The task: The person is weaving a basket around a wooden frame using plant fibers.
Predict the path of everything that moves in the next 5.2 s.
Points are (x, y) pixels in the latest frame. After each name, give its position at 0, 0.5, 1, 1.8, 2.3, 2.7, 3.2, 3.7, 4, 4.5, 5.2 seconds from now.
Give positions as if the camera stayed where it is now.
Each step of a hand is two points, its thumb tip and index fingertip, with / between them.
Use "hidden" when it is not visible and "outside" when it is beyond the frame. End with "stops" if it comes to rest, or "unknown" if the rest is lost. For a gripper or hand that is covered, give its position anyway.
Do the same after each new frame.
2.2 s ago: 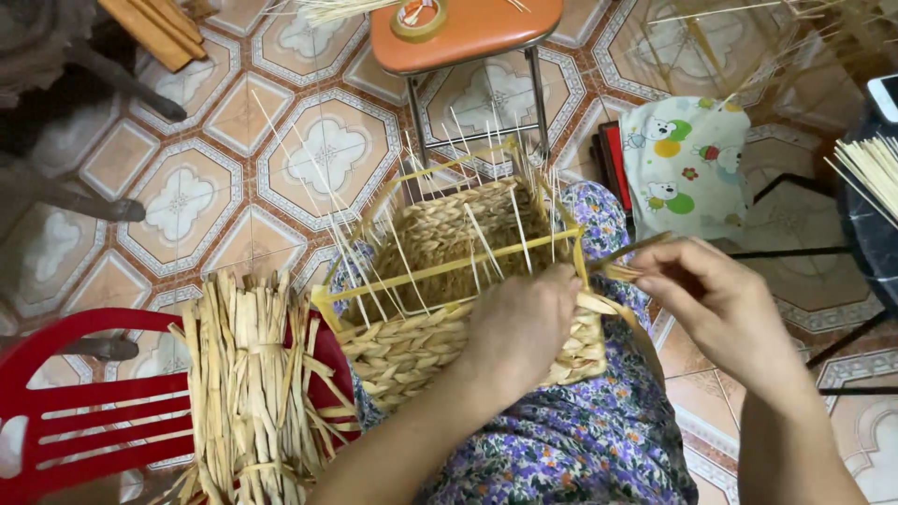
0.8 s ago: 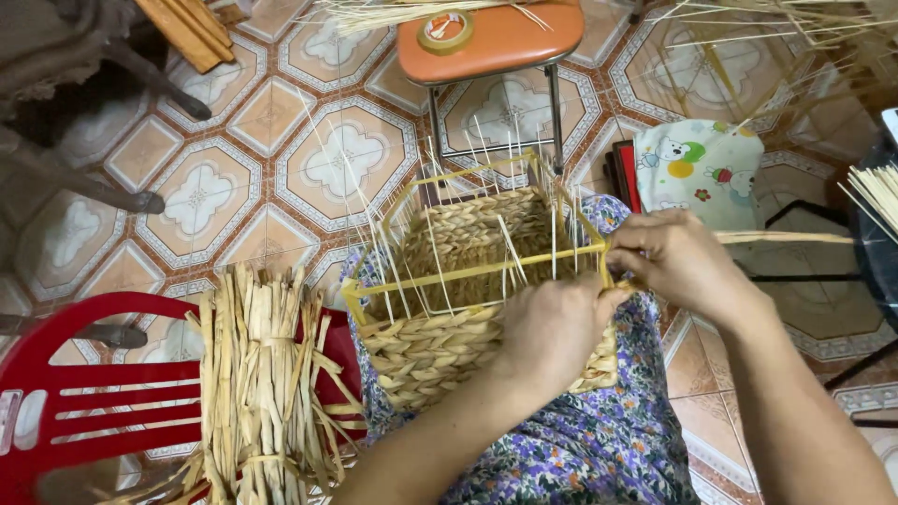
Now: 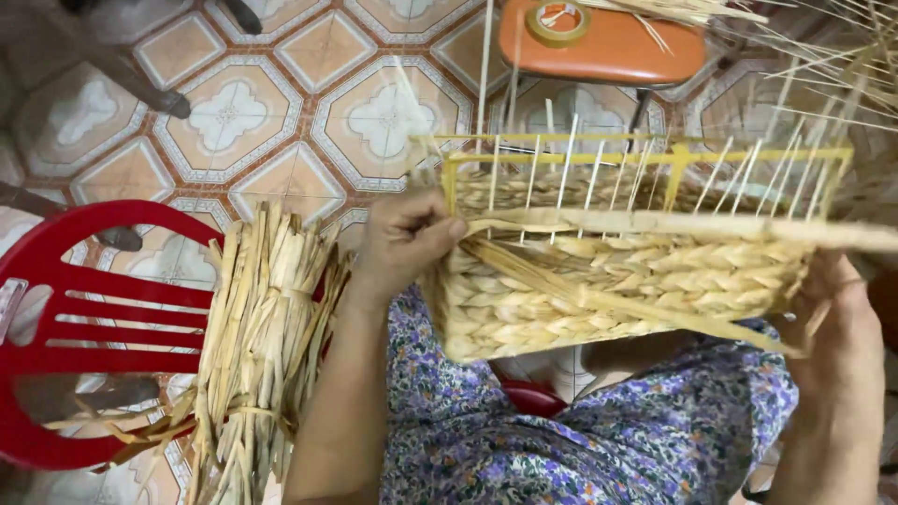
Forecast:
woven basket with yellow frame: (631, 252) (588, 281) (577, 264) stops
left hand: (459, 220)/(446, 237) (434, 259)/(424, 232) (446, 256)/(442, 249) (436, 255)/(437, 246) (431, 244)/(438, 245) (453, 247)/(460, 242) (437, 232)/(446, 238) (474, 266)/(470, 259) (460, 259)/(458, 248) (464, 257)/(475, 257) (467, 247)/(467, 242)
right hand: (865, 283)/(809, 244) (703, 336)/(738, 301) (527, 353)/(512, 338) (475, 255)/(464, 246) (460, 249)/(460, 237) (481, 247)/(467, 202) (480, 289)/(499, 268) (482, 256)/(475, 244) (494, 261)/(490, 238) (479, 276)/(485, 261) (497, 316)/(501, 295)

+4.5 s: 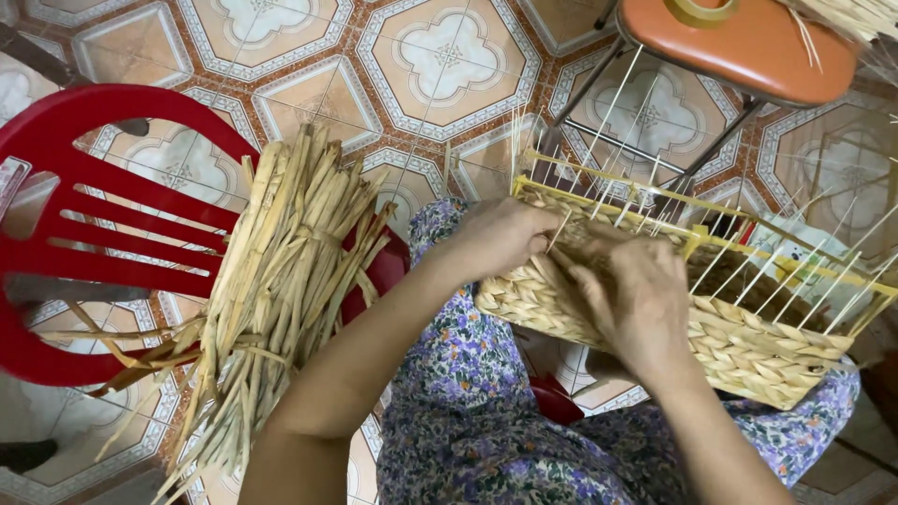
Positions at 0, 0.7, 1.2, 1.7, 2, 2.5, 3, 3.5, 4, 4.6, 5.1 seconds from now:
left hand: (539, 240)/(550, 242) (556, 234)/(553, 227) (553, 250)/(553, 242) (574, 245)/(576, 239) (562, 222)/(554, 225) (585, 263)/(583, 234) (575, 247)/(572, 243) (574, 246)/(582, 242) (592, 263)/(592, 262) (582, 246)/(595, 200) (593, 257)/(586, 248)
right hand: (570, 274)/(582, 259) (569, 317)/(579, 295) (607, 256)/(606, 229) (626, 276)/(640, 251) (620, 287)/(637, 275) (603, 276)/(602, 258) (646, 274)/(665, 237) (613, 255)/(614, 239) (641, 295)/(660, 265) (631, 347)/(612, 321) (618, 273)/(620, 254)

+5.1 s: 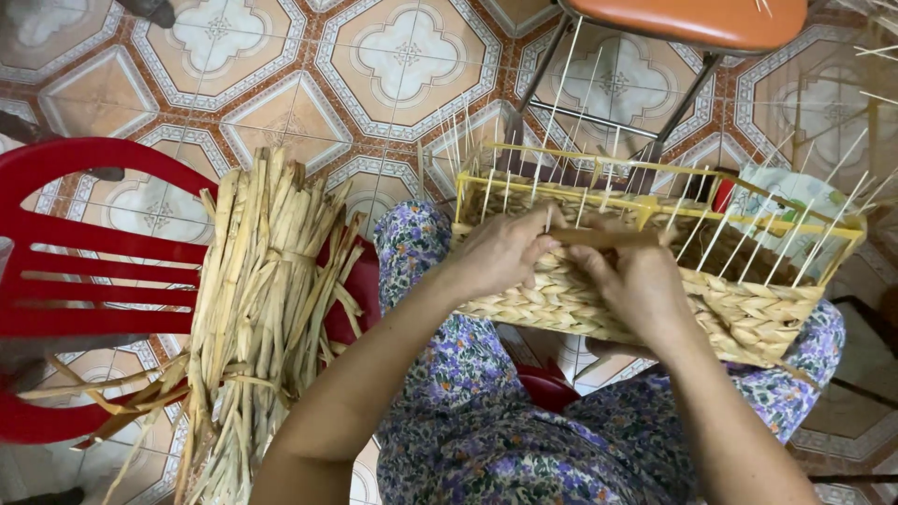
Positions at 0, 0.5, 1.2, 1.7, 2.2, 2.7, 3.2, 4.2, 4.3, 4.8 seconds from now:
woven basket with yellow frame: (645, 252) (647, 252) (645, 256) (644, 259) (643, 255) (644, 256) (640, 263) (632, 247) (629, 246) (598, 246)
left hand: (557, 243)/(550, 235) (573, 247)/(582, 238) (590, 258)/(587, 242) (580, 230)/(575, 231) (597, 231)/(599, 234) (602, 261)/(608, 220) (596, 233)/(590, 229) (594, 243)/(599, 227) (600, 245)/(607, 229) (597, 249)/(601, 237)
right hand: (586, 256)/(588, 236) (644, 267)/(658, 240) (662, 273)/(665, 250) (614, 249)/(611, 251) (663, 280)/(675, 263) (653, 319)/(633, 296) (622, 250)/(620, 249) (666, 284)/(684, 276) (665, 279)/(682, 274) (821, 324)/(820, 311)

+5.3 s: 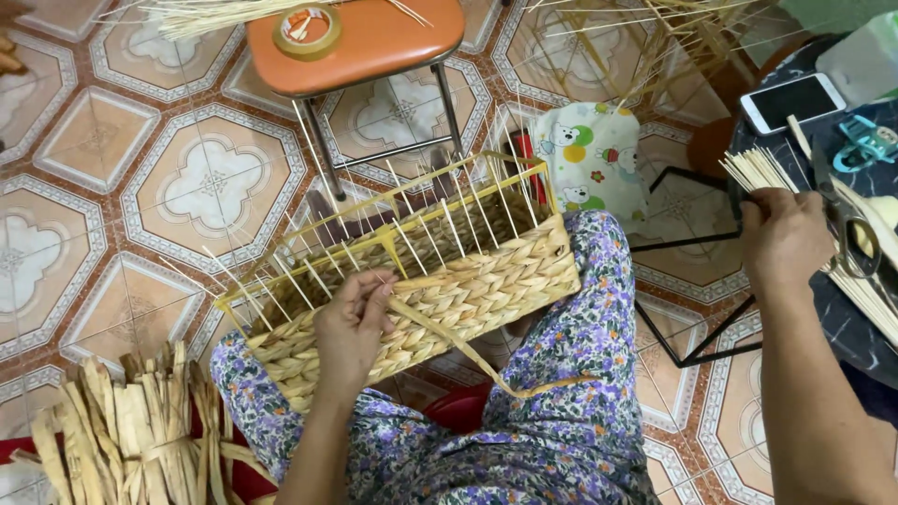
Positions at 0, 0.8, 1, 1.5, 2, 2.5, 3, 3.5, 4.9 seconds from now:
woven basket with yellow frame: (404, 278) (402, 275) (395, 275) (395, 275) (395, 275) (395, 275) (395, 275) (388, 268) (389, 272)
thin pale stick: hidden (744, 252) (716, 284) (728, 275) (476, 198) (354, 183) (476, 180) (358, 158) (313, 179)
left hand: (388, 287)/(387, 273) (402, 287)/(407, 268) (528, 305)/(524, 268) (591, 282)/(593, 271) (407, 252)/(411, 244) (389, 372)/(394, 372) (398, 344)/(395, 320) (358, 297)/(352, 270) (383, 289)/(374, 294)
right hand: (753, 210)/(756, 204) (640, 217)/(638, 206) (607, 258)/(600, 244) (640, 295)/(627, 279) (764, 251)/(759, 251) (659, 256)/(651, 241) (466, 222)/(456, 205) (378, 232)/(368, 220) (366, 282)/(363, 262)

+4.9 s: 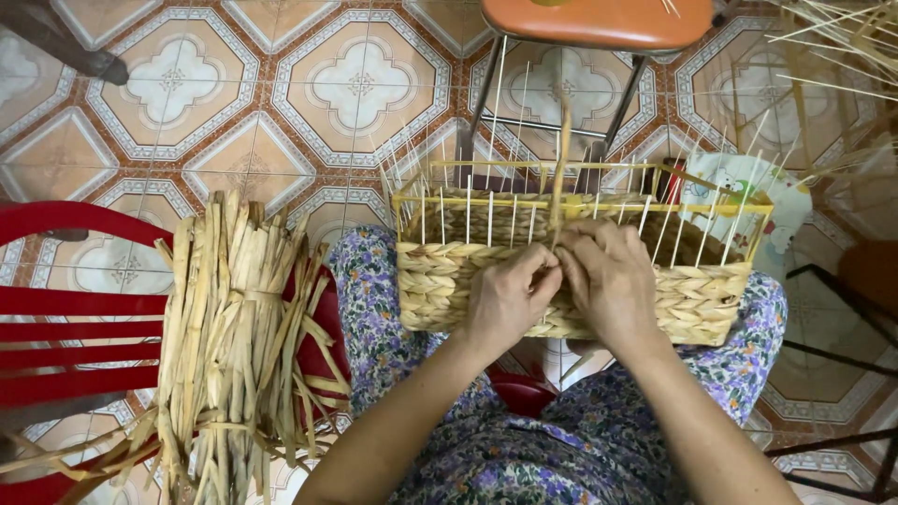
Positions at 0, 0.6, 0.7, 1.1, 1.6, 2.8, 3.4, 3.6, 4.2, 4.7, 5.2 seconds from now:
woven basket with yellow frame: (575, 252) (579, 255) (578, 256) (581, 258) (574, 252) (572, 249) (564, 260) (565, 262) (562, 265) (567, 261) (571, 253)
thin pale stick: (558, 133) (556, 160) (531, 161) (527, 162) (556, 148) (538, 136) (542, 144) (548, 146) (533, 149) (525, 138) (534, 148)
long flat dried fiber strand: hidden hidden hidden hidden hidden hidden hidden hidden (204, 272) (500, 367) (522, 362)
left hand: (560, 265)/(550, 266) (555, 246)/(559, 242) (552, 243)/(554, 238) (556, 247)/(550, 245) (558, 270)/(574, 238) (590, 246)/(605, 236) (263, 262)/(263, 247) (174, 319)/(154, 312) (209, 295)/(215, 293) (485, 406)/(520, 395) (572, 380)/(538, 388)
right hand: (559, 252)/(567, 233) (592, 232)/(590, 221) (602, 235)/(599, 223) (603, 256)/(598, 243) (732, 289)/(716, 282) (630, 257)/(643, 243) (642, 275)/(649, 275) (643, 277)/(646, 279) (666, 271)/(664, 268) (574, 277)/(563, 260) (592, 374)/(588, 381)

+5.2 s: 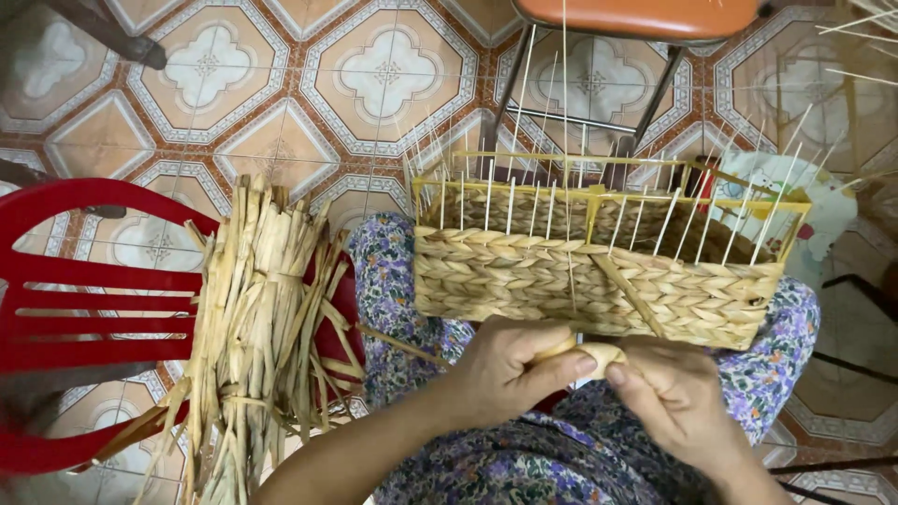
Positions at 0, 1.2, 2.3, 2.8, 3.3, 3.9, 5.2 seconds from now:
long flat dried fiber strand: (540, 353) (565, 358) (569, 366) (677, 382) (699, 339) (725, 290) (720, 251)
left hand: (592, 373)/(556, 380) (567, 390)/(560, 361) (407, 342)/(409, 344) (504, 387)/(510, 375) (595, 258)/(597, 239) (594, 274)/(588, 270) (613, 243)/(613, 242)
right hand: (611, 370)/(606, 377) (595, 410)/(607, 405) (738, 414)/(739, 427) (867, 338)/(837, 328) unknown

